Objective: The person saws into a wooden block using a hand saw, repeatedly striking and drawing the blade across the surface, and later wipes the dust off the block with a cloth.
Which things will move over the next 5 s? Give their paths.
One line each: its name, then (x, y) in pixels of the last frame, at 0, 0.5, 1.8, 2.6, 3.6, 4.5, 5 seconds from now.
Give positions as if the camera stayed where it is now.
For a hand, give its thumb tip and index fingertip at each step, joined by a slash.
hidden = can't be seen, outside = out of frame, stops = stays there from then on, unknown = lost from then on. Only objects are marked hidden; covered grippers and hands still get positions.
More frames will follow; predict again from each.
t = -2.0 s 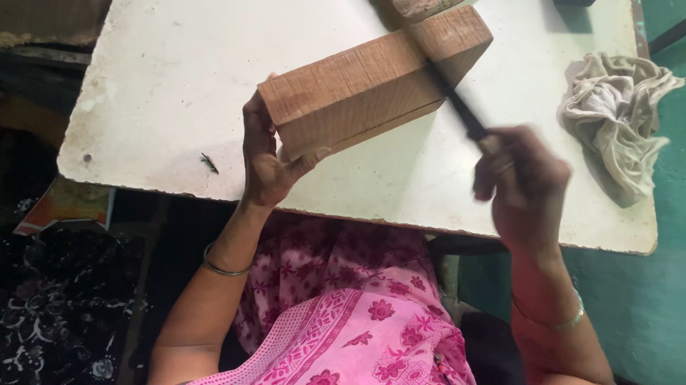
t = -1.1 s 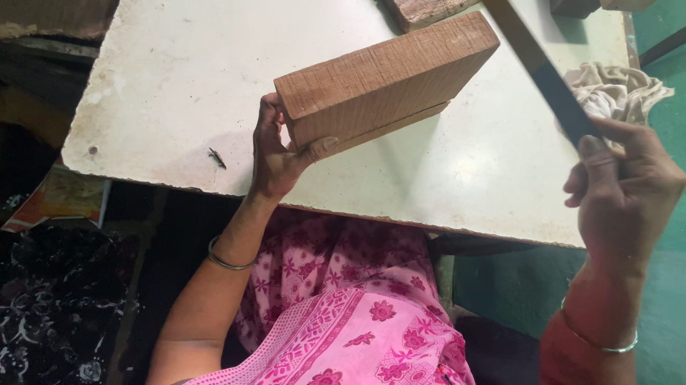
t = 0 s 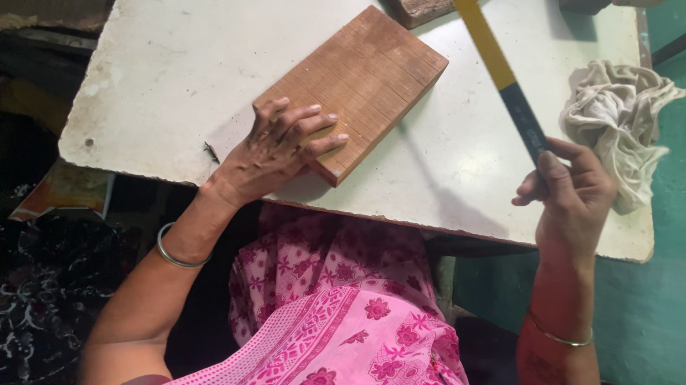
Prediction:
yellow and black hacksaw blade: (508, 88) (382, 153) (390, 140) (449, 90) (434, 97) (420, 101) (417, 98)
left hand: (330, 184)/(345, 140) (324, 184)/(259, 75) (317, 165)/(236, 62) (221, 95)/(215, 65) (214, 89)/(225, 75) (207, 92)/(223, 74) (203, 92)/(223, 75)
right hand: (550, 155)/(543, 143) (450, 185)/(441, 176) (458, 171)/(454, 163) (486, 140)/(487, 136) (474, 148)/(473, 145) (469, 147)/(466, 148) (463, 149)/(457, 149)

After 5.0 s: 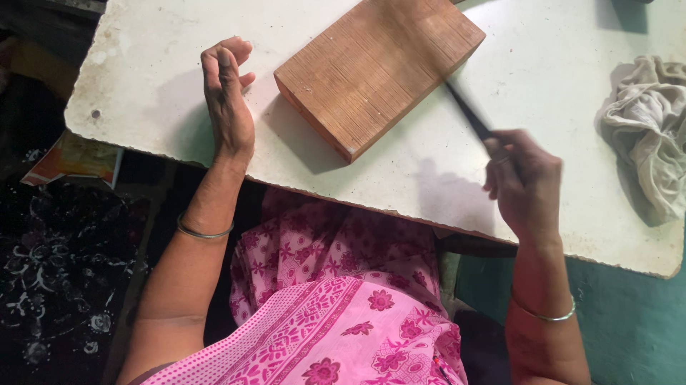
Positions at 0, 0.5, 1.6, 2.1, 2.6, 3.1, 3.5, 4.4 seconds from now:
rectangular wooden block: (377, 68) (377, 68) (377, 68) (377, 68) (377, 68) (383, 63) (357, 28) (343, 23)
yellow and black hacksaw blade: (446, 82) (454, 84) (429, 99) (448, 81) (534, 49) (517, 53) (538, 50) (445, 56)
left hand: (219, 61)/(240, 46) (221, 61)/(242, 44) (205, 61)/(231, 39) (203, 62)/(228, 38) (350, 171)/(297, 61) (376, 161)/(316, 64) (262, 26)/(282, 31) (320, 90)/(268, 42)
right hand: (490, 142)/(483, 141) (497, 143)/(494, 139) (485, 158)/(480, 153) (500, 131)/(495, 129) (544, 117)/(531, 120) (536, 120)/(522, 122) (548, 121)/(533, 122) (500, 133)/(492, 129)

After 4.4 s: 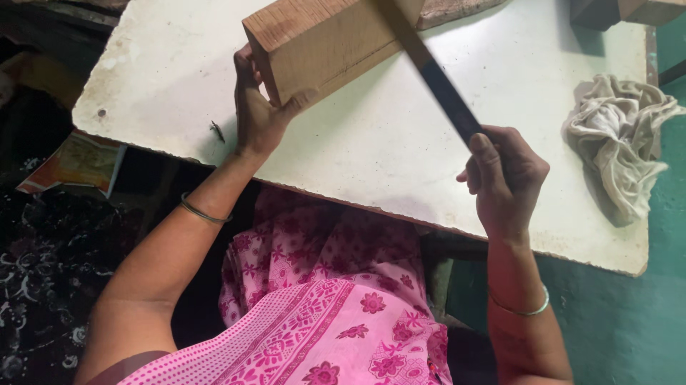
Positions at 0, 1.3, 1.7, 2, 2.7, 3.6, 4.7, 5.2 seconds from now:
rectangular wooden block: (338, 37) (340, 36) (342, 34) (343, 33) (340, 39) (382, 86) (384, 65) (391, 58)
yellow and black hacksaw blade: (428, 68) (423, 41) (395, 63) (421, 34) (509, 7) (550, 18) (480, 32) (507, 28)
left hand: (315, 96)/(268, 52) (314, 88)/(278, 55) (314, 89)/(278, 56) (313, 88)/(279, 56) (313, 90)/(275, 50) (344, 142)/(336, 98) (332, 91)/(299, 29) (345, 112)/(297, 33)
right hand: (477, 137)/(470, 135) (484, 104)/(481, 101) (467, 110)/(461, 108) (478, 98)/(475, 98) (529, 78)/(514, 84) (535, 98)/(525, 97) (491, 102)/(479, 103) (514, 109)/(502, 118)

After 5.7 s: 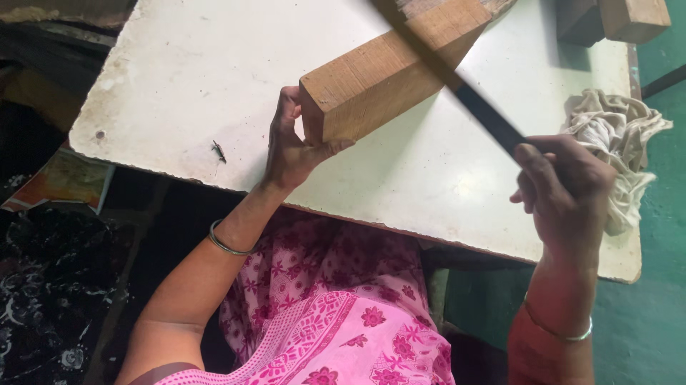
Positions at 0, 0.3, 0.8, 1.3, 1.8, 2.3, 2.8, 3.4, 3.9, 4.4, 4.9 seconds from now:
yellow and black hacksaw blade: (461, 89) (510, 69) (443, 109) (502, 62) (471, 74) (452, 88) (511, 66) (453, 99) (450, 87) (502, 68) (444, 99)
right hand: (523, 149)/(519, 148) (549, 136)/(547, 138) (513, 151)/(513, 148) (556, 130)/(551, 132) (532, 144)/(531, 143) (524, 144)/(517, 147) (550, 133)/(548, 134) (520, 154)/(525, 145) (514, 139)/(516, 137) (538, 136)/(543, 133) (506, 150)/(510, 147)

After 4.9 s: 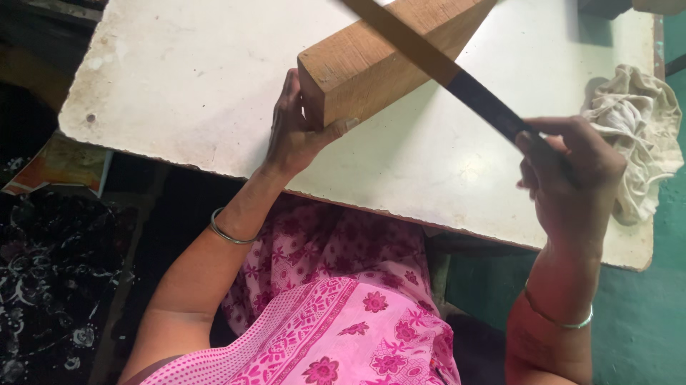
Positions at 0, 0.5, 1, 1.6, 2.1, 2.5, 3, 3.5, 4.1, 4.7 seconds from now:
rectangular wooden block: (392, 52) (391, 52) (391, 51) (395, 50) (399, 44) (360, 57) (377, 57) (375, 58) (369, 57) (370, 56)
yellow and black hacksaw blade: (454, 79) (519, 43) (480, 59) (529, 43) (563, 42) (493, 72) (465, 114) (482, 100) (481, 106) (470, 120)
left hand: (357, 123)/(324, 78) (357, 122)/(322, 78) (358, 122)/(320, 78) (357, 123)/(323, 79) (354, 113)/(324, 74) (303, 73)/(230, 9) (373, 52)/outside (371, 50)/outside (368, 51)/outside (369, 49)/(328, 3)
right hand: (520, 135)/(525, 133) (560, 115)/(564, 111) (543, 133)/(547, 124) (566, 115)/(571, 107) (588, 114)/(581, 119) (522, 146)/(514, 142) (487, 167)/(483, 168) (501, 160)/(498, 161) (497, 165)/(497, 165) (498, 175)/(498, 174)

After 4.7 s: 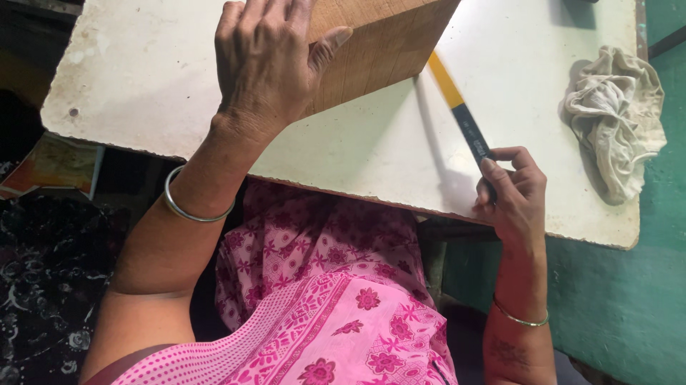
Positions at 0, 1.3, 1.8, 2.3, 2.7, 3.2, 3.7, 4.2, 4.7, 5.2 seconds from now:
rectangular wooden block: (350, 45) (314, 48) (328, 42) (302, 34) (279, 28) (286, 29) (290, 26) stops
yellow and black hacksaw blade: (458, 107) (483, 92) (484, 94) (452, 87) (420, 82) (407, 93) (406, 100) (404, 100) (404, 105) (407, 99)
left hand: (348, 38)/outside (322, 25)/outside (312, 63)/(341, 7) unknown
right hand: (489, 162)/(488, 160) (504, 160)/(501, 157) (508, 159)/(504, 156) (480, 156)/(476, 152) (441, 155)/(437, 154) (421, 155)/(417, 147) stops

